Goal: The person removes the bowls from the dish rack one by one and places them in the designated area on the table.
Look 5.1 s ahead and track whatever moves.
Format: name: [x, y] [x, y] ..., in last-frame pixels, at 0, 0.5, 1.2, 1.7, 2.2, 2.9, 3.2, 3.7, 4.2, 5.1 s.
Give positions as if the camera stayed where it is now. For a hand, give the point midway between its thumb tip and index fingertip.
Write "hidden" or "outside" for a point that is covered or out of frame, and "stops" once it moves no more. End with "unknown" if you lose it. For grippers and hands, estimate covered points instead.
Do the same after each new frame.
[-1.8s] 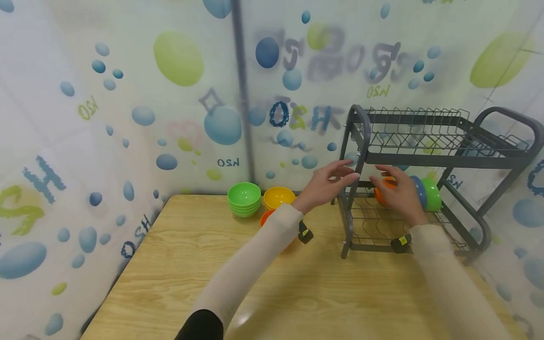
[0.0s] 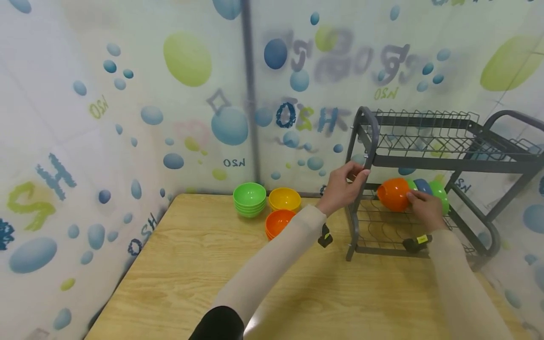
orange bowl: [394, 195] [393, 195] [385, 209] [382, 215] [375, 220] [353, 226] [344, 222] [319, 210] [297, 209] [284, 221]
left hand: [363, 173] [363, 173] [363, 173] [359, 178] [353, 197] [340, 237] [333, 237] [312, 228] [292, 226] [280, 237]
right hand: [405, 192] [405, 193] [396, 207] [394, 214] [387, 221] [360, 232] [354, 231] [364, 197] [366, 172] [358, 173]

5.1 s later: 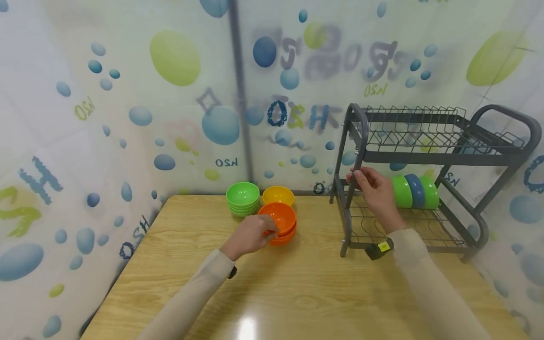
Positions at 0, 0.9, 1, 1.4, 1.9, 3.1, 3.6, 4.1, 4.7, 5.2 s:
green bowl: [402, 192] [402, 192] [402, 192] [402, 192] [402, 192] [397, 191] [396, 191] [396, 191] [394, 189] [386, 193]
left hand: [274, 235] [277, 238] [281, 236] [301, 221] [329, 190] [356, 169] stops
right hand: [349, 170] [349, 171] [349, 171] [349, 171] [350, 173] [400, 181] [404, 185] [404, 189] [405, 190] [397, 196]

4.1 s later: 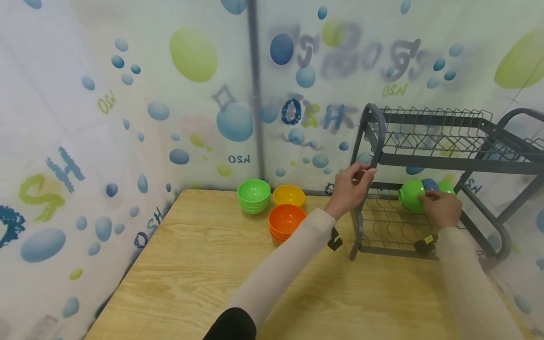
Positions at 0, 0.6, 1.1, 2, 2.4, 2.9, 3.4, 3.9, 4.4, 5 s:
green bowl: [412, 195] [411, 194] [402, 197] [391, 209] [383, 215] [369, 220] [342, 222] [324, 212] [295, 194] [268, 179]
left hand: [370, 171] [370, 170] [370, 171] [368, 173] [362, 185] [356, 220] [328, 238] [312, 227] [287, 208] [262, 192]
right hand: [420, 194] [422, 194] [413, 200] [404, 213] [398, 219] [379, 229] [353, 233] [347, 216] [367, 182] [366, 173]

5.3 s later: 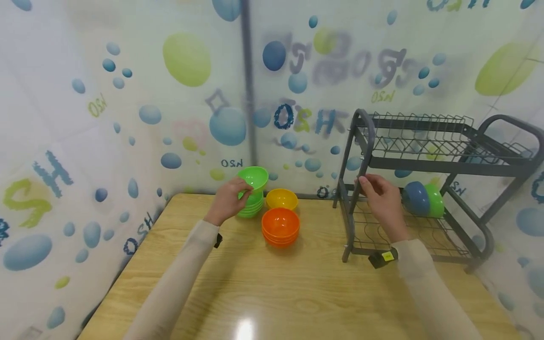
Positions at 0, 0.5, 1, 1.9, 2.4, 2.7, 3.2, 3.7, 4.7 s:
green bowl: [252, 179] [249, 188] [248, 193] stops
left hand: [248, 192] [246, 198] [245, 204] [269, 203] [300, 198] [323, 191] [356, 174] [362, 172] [362, 176]
right hand: [356, 177] [356, 177] [356, 178] [355, 177] [356, 177] [356, 178] [370, 181] [398, 183] [425, 197]

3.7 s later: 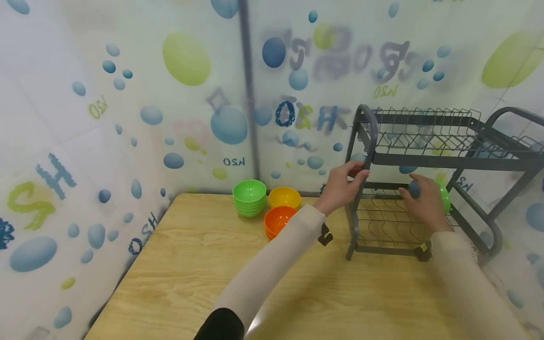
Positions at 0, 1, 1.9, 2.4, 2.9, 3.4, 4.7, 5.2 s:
blue bowl: [416, 191] [417, 194] [417, 194] [412, 193] [402, 196] [393, 203] [381, 217] [360, 222]
left hand: [364, 170] [365, 173] [364, 173] [364, 173] [364, 173] [363, 173] [335, 189] [324, 212]
right hand: [402, 180] [430, 194] [433, 192] [424, 194] [415, 198] [408, 206] [397, 225] [373, 236]

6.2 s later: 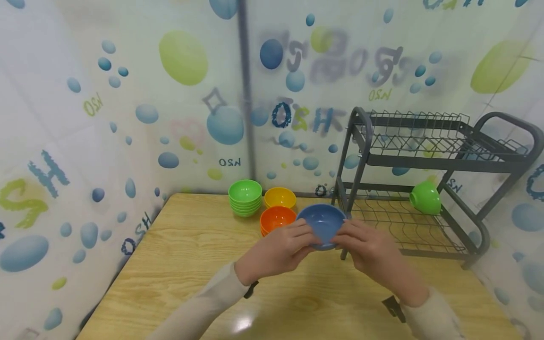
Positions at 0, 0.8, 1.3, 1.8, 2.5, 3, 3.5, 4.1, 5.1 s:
blue bowl: [321, 226] [303, 215] [279, 206] [254, 202] [239, 216] [238, 229] [240, 234] stops
left hand: [314, 250] [296, 235] [273, 225] [251, 222] [237, 233] [237, 248] [239, 252] [244, 249] [263, 219]
right hand: [333, 243] [335, 214] [357, 187] [360, 171] stops

